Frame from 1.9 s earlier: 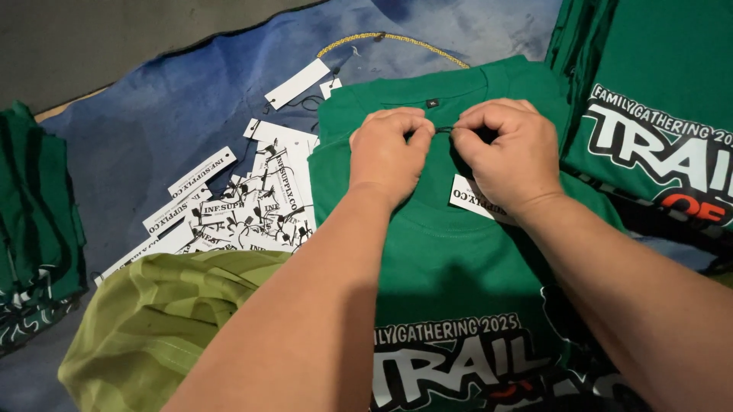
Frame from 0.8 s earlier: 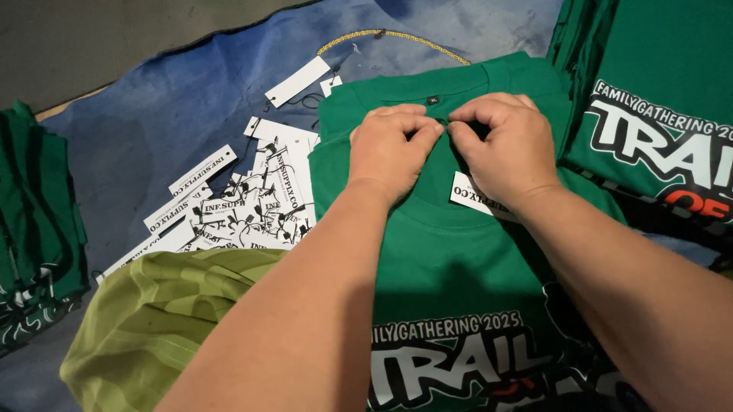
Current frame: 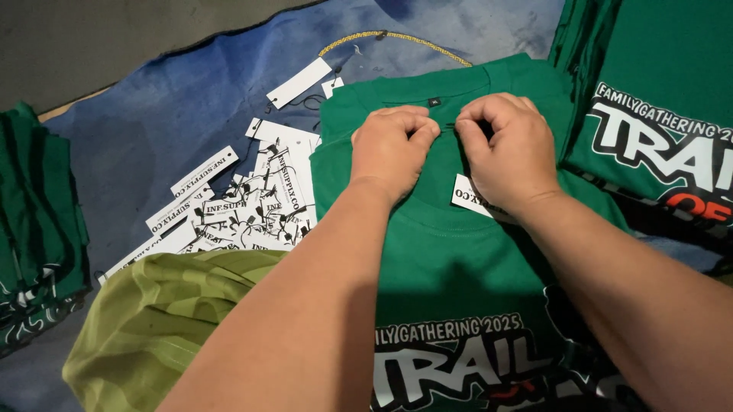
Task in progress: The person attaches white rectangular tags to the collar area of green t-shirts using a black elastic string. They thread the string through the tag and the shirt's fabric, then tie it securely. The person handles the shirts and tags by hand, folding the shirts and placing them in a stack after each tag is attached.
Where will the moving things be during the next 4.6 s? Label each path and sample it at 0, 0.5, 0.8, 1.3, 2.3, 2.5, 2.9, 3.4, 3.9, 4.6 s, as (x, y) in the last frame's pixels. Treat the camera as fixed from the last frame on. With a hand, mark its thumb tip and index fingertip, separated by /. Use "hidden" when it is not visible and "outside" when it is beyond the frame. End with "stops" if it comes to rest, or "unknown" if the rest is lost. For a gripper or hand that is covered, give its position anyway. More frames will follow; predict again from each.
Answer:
left hand: (429, 129)/(436, 131) (428, 128)/(433, 133) (430, 127)/(434, 131) (425, 142)/(426, 129) (421, 132)/(424, 138) (421, 129)/(423, 136) (420, 131)/(425, 139) (426, 131)/(425, 143) stops
right hand: (467, 126)/(462, 126) (458, 128)/(458, 130) (454, 128)/(455, 131) (452, 136)/(449, 122) (443, 127)/(440, 123) (444, 126)/(442, 124) (443, 129)/(440, 125) (443, 134)/(439, 132) (447, 134)/(446, 132) (445, 135)/(446, 139)

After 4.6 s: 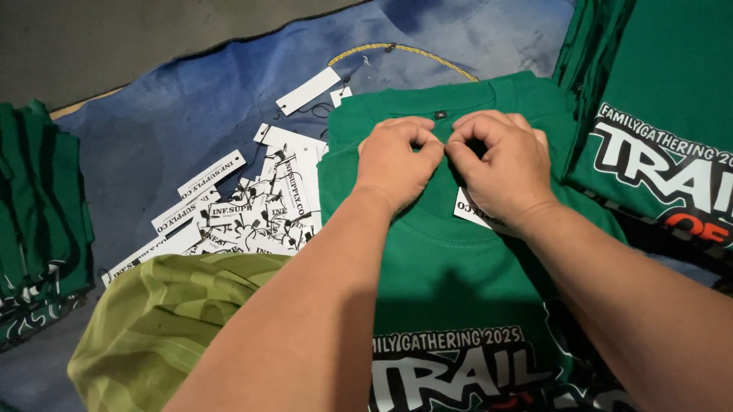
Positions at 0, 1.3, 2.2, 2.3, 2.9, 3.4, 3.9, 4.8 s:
green printed t-shirt: (462, 286) (477, 302) (470, 305) (471, 307) (479, 320) stops
white tag with black string: (478, 211) (493, 197) (473, 203) (473, 206) (473, 211) (475, 198) (458, 203) (458, 208)
left hand: (434, 148)/(434, 157) (408, 154)/(407, 168) (363, 245)/(379, 250) (378, 248)/(389, 256) (457, 271)/(457, 275) (439, 199)/(436, 203) (454, 231)/(439, 203) (445, 193)/(450, 202)
right hand: (454, 146)/(456, 149) (534, 117)/(526, 99) (483, 226)/(506, 173) (478, 225)/(498, 185) (465, 227)/(471, 206) (479, 220)/(476, 206) (520, 198)/(513, 195) (455, 224)/(442, 221)

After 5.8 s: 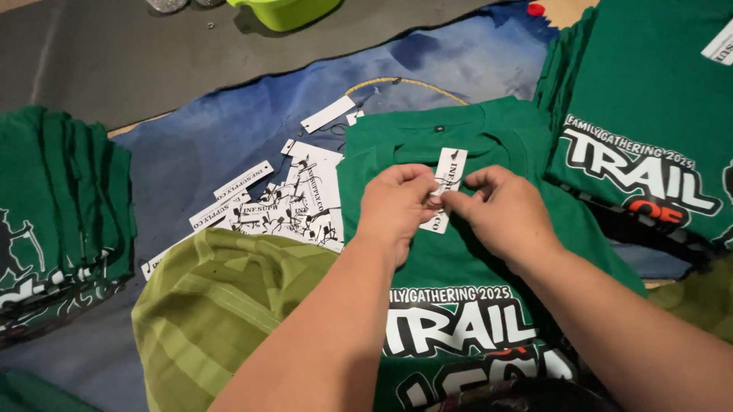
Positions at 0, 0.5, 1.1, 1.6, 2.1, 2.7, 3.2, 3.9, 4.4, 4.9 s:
white tag with black string: (443, 190) (463, 190) (472, 178) (463, 183) (465, 169) (458, 162) (447, 169) (447, 166) (448, 176) (448, 185)
left hand: (432, 184)/(429, 175) (441, 162)/(439, 156) (431, 166)/(427, 160) (455, 207)/(455, 201) (443, 211)/(434, 196) (443, 217)/(439, 215) (414, 200)/(409, 209) (437, 200)/(434, 209) (440, 193)/(431, 204) (441, 201)/(423, 177)
right hand: (445, 203)/(470, 190) (470, 188)/(481, 171) (471, 176)/(476, 178) (462, 181)/(467, 179) (459, 171)/(474, 153) (459, 168)/(468, 150) (451, 179)/(462, 160) (452, 180)/(467, 167) (461, 200)/(469, 184) (500, 187)/(486, 173)

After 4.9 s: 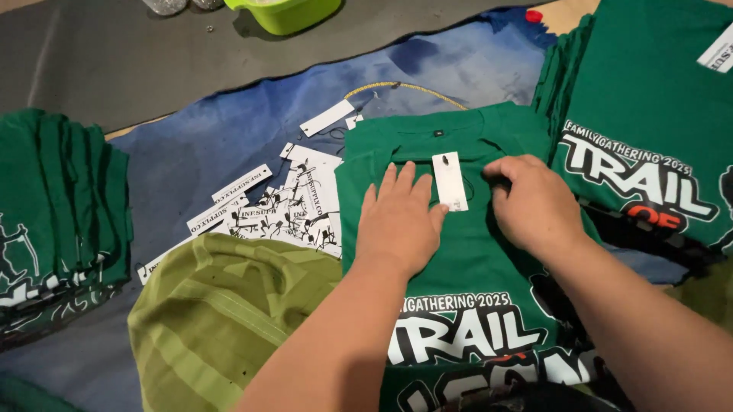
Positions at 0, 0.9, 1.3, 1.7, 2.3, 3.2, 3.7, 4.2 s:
green printed t-shirt: (470, 280) (464, 278) (474, 280) (475, 292) (473, 274) (497, 294) (570, 264) outside
white tag with black string: (450, 182) (450, 182) (450, 182) (450, 182) (450, 182) (450, 182) (502, 154) outside
left hand: (443, 204)/(424, 179) (386, 174)/(400, 141) (372, 174)/(377, 164) (369, 193)/(368, 171) (361, 152)/(346, 134) (385, 219)/(389, 187) (435, 177)/(437, 113) (650, 58)/outside
right hand: (502, 190)/(487, 175) (505, 168)/(475, 137) (509, 171)/(510, 143) (515, 187)/(519, 168) (492, 146)/(498, 143) (553, 224)/(529, 199) (609, 166)/(591, 143) outside

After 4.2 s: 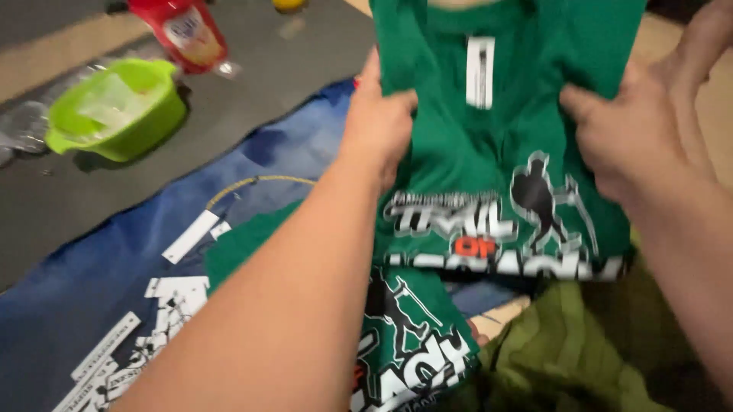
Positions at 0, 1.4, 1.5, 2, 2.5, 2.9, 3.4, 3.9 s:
green printed t-shirt: (504, 143) (482, 139) (481, 139) (482, 145) (476, 164) stops
left hand: (415, 106)/(391, 40) (459, 198)/(435, 156) (458, 199)/(435, 157) (442, 247)/(429, 192) (410, 338)/(384, 260) (383, 375)/(368, 290) (386, 364)/(366, 290) (375, 346)/(374, 284)
right hand: (573, 99)/(575, 64) (463, 177)/(499, 135) (462, 177)/(499, 136) (466, 178)/(504, 141) (403, 269)/(389, 229) (378, 314)/(359, 268) (379, 327)/(358, 271) (380, 313)/(360, 277)

